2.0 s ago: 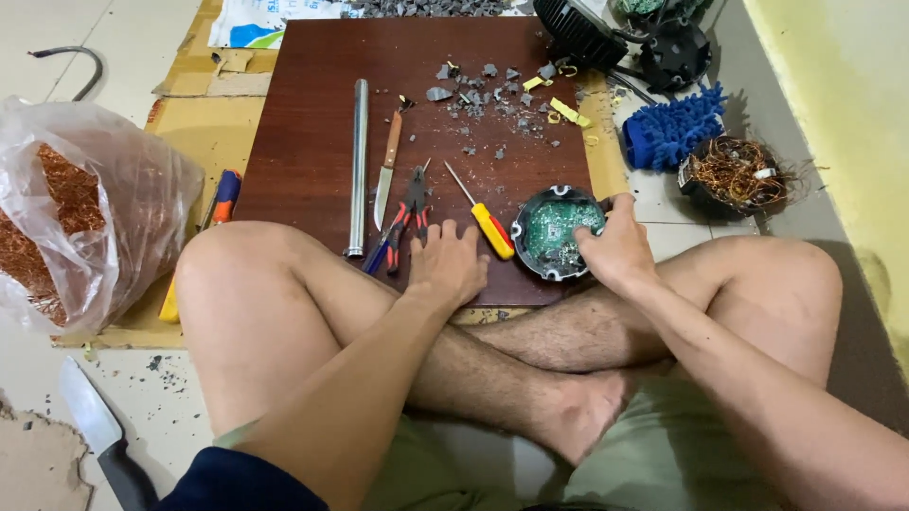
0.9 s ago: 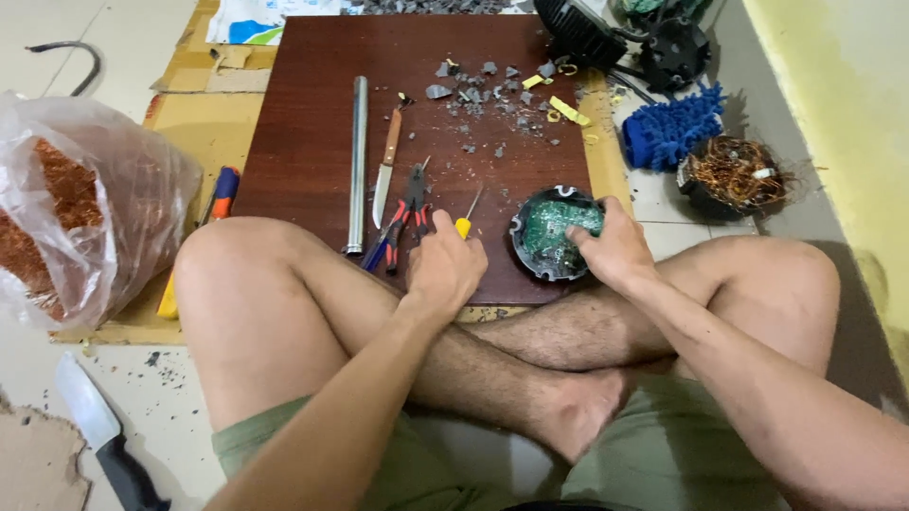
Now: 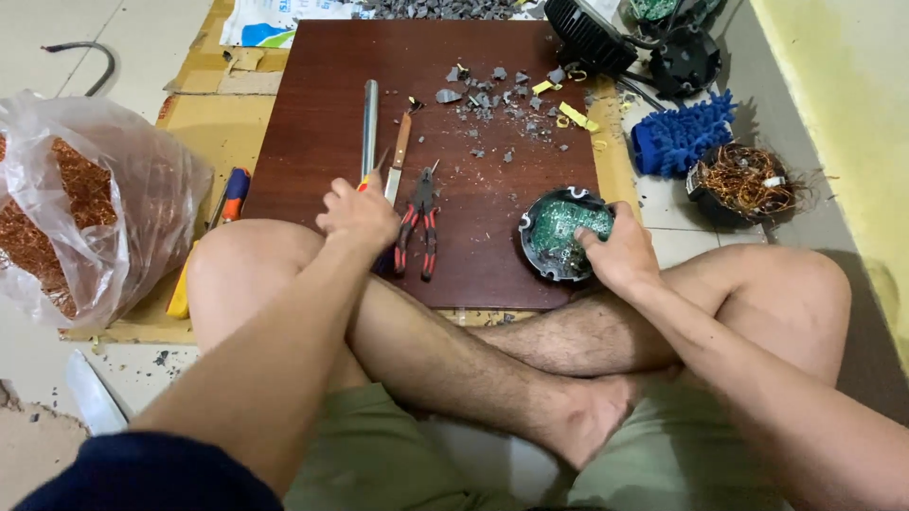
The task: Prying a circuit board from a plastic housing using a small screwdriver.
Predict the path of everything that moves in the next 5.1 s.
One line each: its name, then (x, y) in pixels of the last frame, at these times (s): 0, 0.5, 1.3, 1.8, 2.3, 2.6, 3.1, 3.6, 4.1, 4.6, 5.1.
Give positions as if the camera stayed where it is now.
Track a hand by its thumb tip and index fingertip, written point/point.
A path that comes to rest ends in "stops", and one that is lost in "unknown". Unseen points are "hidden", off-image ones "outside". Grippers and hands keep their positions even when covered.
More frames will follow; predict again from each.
round black housing with green circuit board: (567, 234) (566, 233) (566, 230) (565, 235) (586, 216) (575, 220) (587, 215) (585, 215) (558, 234) stops
small yellow and red screwdriver: (365, 183) (323, 198) stops
small blue screwdriver: (385, 258) (436, 272) (530, 296) (560, 294) (560, 279) (544, 274) (558, 268) (549, 259) (497, 270) (519, 289) (516, 300)
left hand: (389, 211)/(374, 176) (395, 236)/(390, 234) (517, 324)/(522, 318) (589, 347)/(583, 351) (560, 315)/(553, 290) (536, 311)/(533, 300) (554, 312)/(554, 303) (540, 273)/(549, 276) (474, 280)/(492, 279) (496, 335)/(504, 329) (510, 323)/(519, 311)
right hand: (580, 229)/(605, 213) (580, 229)/(607, 213) (579, 230)/(606, 212) (583, 230)/(605, 213) (600, 222)/(634, 214) (589, 218)/(619, 205) (601, 221)/(631, 209) (603, 220)/(629, 206) (570, 228)/(589, 207) (561, 231)/(580, 209) (566, 226)/(589, 211)

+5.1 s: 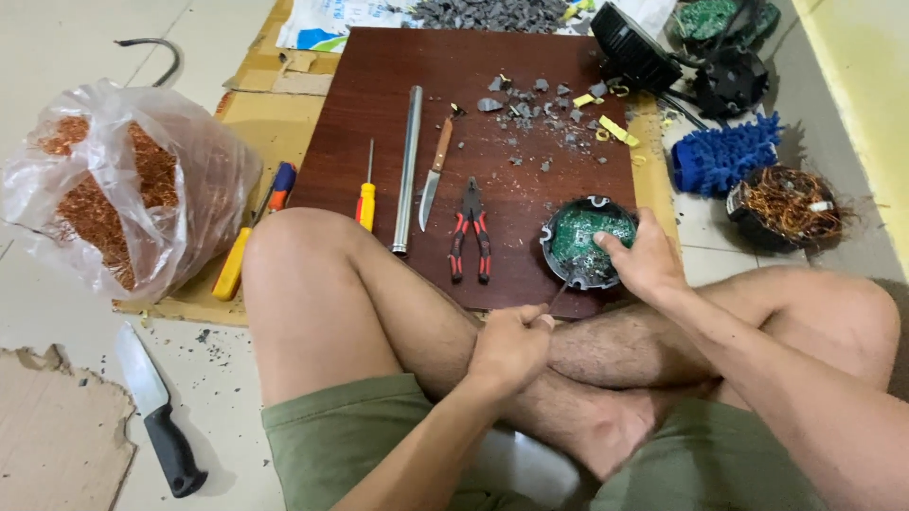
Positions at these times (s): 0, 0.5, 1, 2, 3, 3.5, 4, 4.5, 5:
round black housing with green circuit board: (588, 243) (591, 241) (590, 242) (620, 215) (605, 227) (601, 230) (606, 227) (606, 227) (601, 222)
small blue screwdriver: (551, 302) (569, 291) (579, 284) (597, 271) (556, 281) (579, 283) (590, 288) (589, 286) (549, 269)
left hand: (544, 325)/(552, 315) (549, 315)/(544, 320) (549, 303)/(552, 305) (589, 313)/(592, 316) (537, 305)/(553, 293) (565, 313)/(573, 310) (591, 319)/(577, 314) (588, 362)/(574, 326) (528, 290)/(541, 289)
right hand: (603, 235)/(626, 222) (606, 234)/(629, 221) (603, 236)/(626, 223) (634, 218)/(664, 215) (617, 224)/(647, 216) (607, 227)/(630, 223) (621, 231)/(653, 231) (622, 229)/(655, 228) (622, 223)/(643, 209)

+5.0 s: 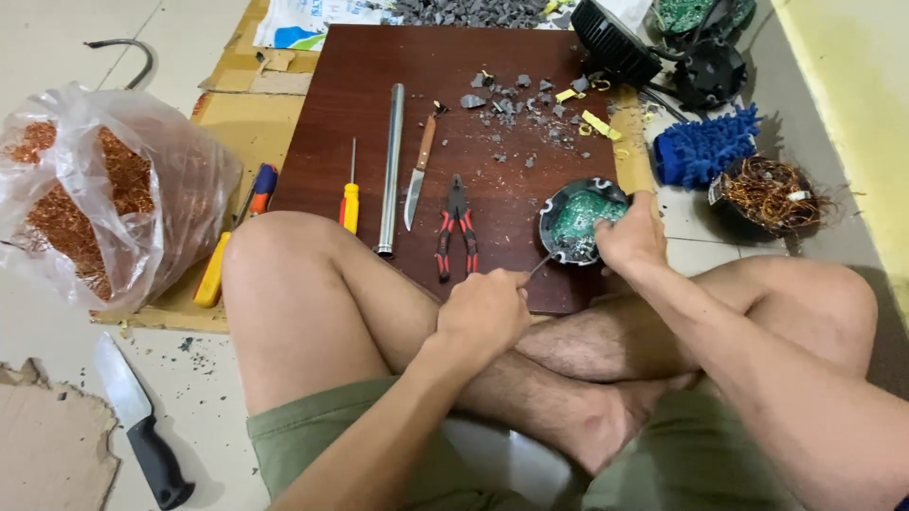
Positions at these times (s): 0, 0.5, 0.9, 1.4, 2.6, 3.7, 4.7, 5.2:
round black housing with green circuit board: (585, 221) (594, 219) (602, 221) (582, 217) (591, 249) (580, 259) (598, 255) (579, 232)
small blue screwdriver: (534, 271) hidden hidden hidden (414, 185) (413, 238) stops
red and black pliers: (456, 224) (456, 224) (456, 224) (456, 224) (456, 224) (516, 267) (556, 284) (515, 281)
left hand: (515, 293)/(527, 290) (548, 295)/(549, 296) (563, 285)/(561, 292) (542, 268)/(544, 276) (443, 218)/(420, 205) (489, 270)/(470, 271) (539, 302)/(525, 302) (528, 283)/(503, 296)
right hand: (606, 222)/(626, 207) (621, 218)/(642, 210) (618, 227)/(654, 216) (593, 199)/(611, 193) (565, 237)/(606, 209) (577, 266)/(606, 221) (617, 225)/(619, 212) (579, 199)/(594, 195)

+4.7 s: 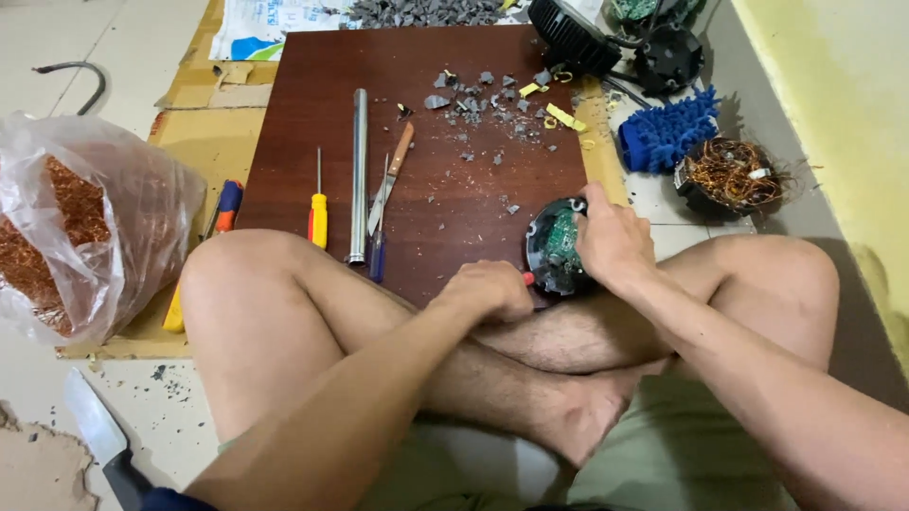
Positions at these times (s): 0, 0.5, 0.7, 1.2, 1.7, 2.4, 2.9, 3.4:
round black housing with green circuit board: (565, 246) (546, 224) (551, 214) (561, 228) (556, 243) (549, 255) (549, 250) (554, 242)
red and black pliers: (527, 278) (483, 280) (491, 274) (510, 260) (504, 273) (488, 295) (429, 296) (440, 296)
left hand: (513, 297)/(501, 298) (499, 280)/(475, 295) (508, 269)/(500, 276) (492, 270)/(482, 246) (488, 261)/(486, 261) (505, 315)/(489, 320) (504, 285)/(485, 288) (499, 295)/(490, 292)
right hand: (582, 214)/(583, 201) (543, 190)/(559, 185) (563, 180)/(579, 174) (579, 179)/(585, 187) (563, 198)/(568, 204) (529, 214)/(537, 219) (548, 201)/(565, 209) (568, 196)/(583, 205)

